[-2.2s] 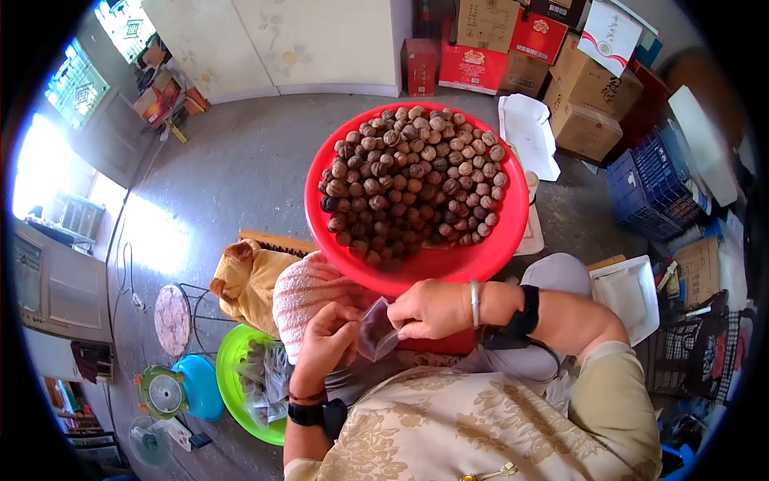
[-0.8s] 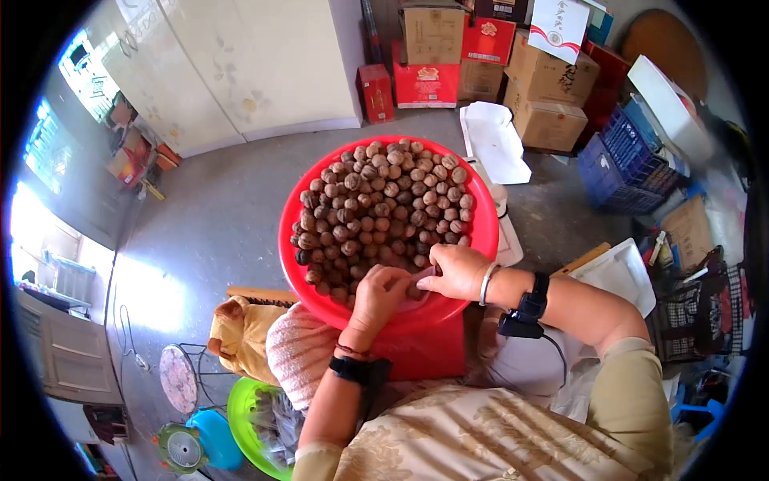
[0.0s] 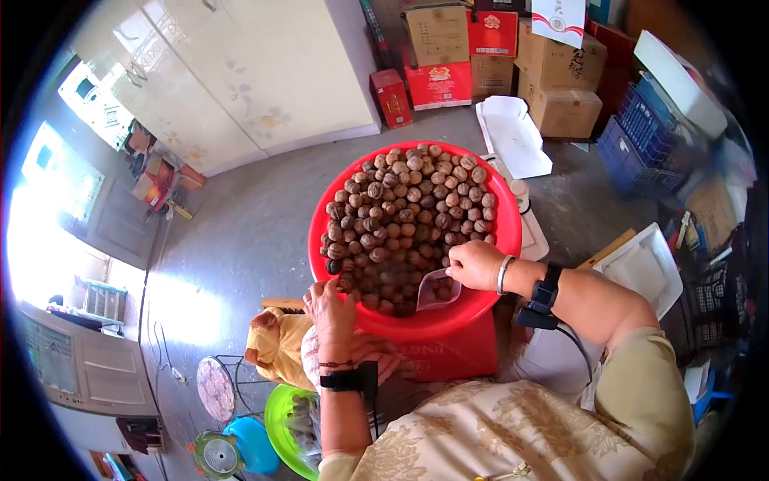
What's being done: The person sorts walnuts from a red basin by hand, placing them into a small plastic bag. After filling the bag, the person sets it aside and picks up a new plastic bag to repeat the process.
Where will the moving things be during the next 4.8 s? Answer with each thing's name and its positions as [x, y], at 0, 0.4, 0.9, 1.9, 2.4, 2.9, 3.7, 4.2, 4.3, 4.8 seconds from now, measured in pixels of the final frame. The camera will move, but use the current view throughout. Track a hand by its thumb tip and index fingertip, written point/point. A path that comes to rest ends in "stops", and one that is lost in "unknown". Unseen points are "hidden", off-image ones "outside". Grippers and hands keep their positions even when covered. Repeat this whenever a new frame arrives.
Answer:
left hand: [347, 291]/[336, 277] [350, 294]/[338, 282] [374, 280]/[362, 269] [361, 296]/[348, 287] [363, 297]/[351, 289] [364, 285]/[366, 277] [375, 287]/[367, 276] [377, 299]/[369, 288] [376, 300]/[369, 290] [383, 286]/[374, 275]

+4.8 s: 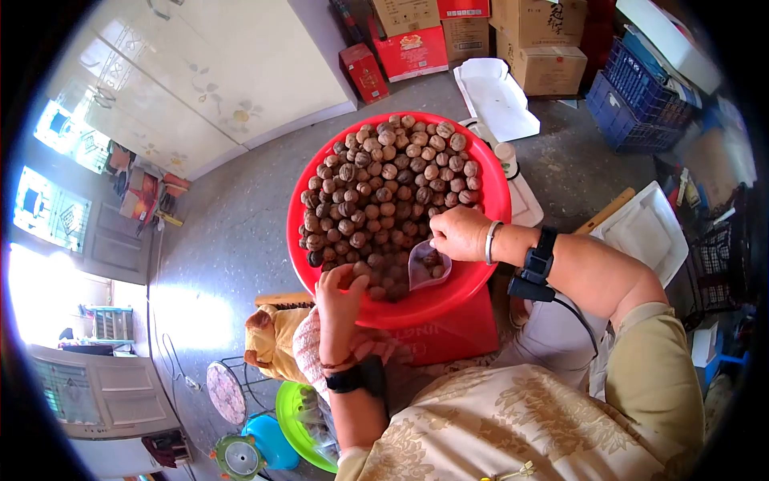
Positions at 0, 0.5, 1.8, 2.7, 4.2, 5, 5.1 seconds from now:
brown walnut: [346, 278] [373, 269] hidden hidden hidden hidden hidden
brown walnut: hidden hidden hidden hidden [373, 269] [404, 254] [415, 256]
left hand: [363, 276]/[353, 264] [369, 274]/[369, 257] [377, 262]/[374, 250] [388, 257]/[388, 247] [377, 274]/[368, 267] [404, 264]/[398, 245] [408, 264]/[403, 243]

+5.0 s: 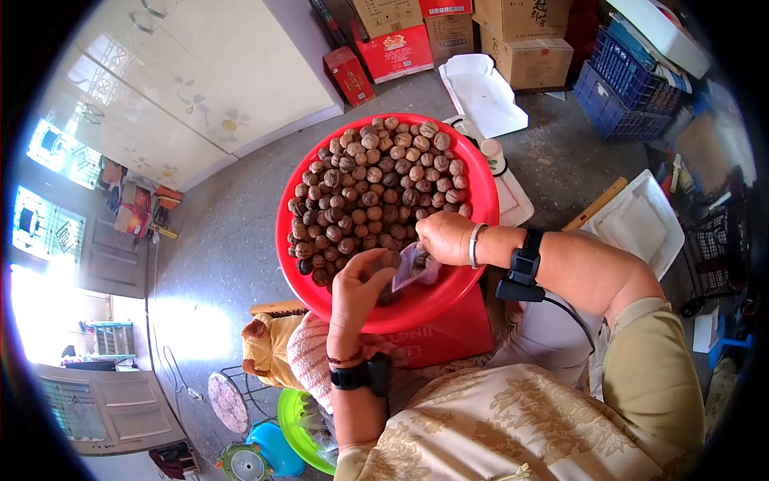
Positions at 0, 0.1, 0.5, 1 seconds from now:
left hand: [390, 269]/[384, 250] [394, 268]/[389, 248] [361, 276]/[354, 263] [370, 289]/[362, 289]

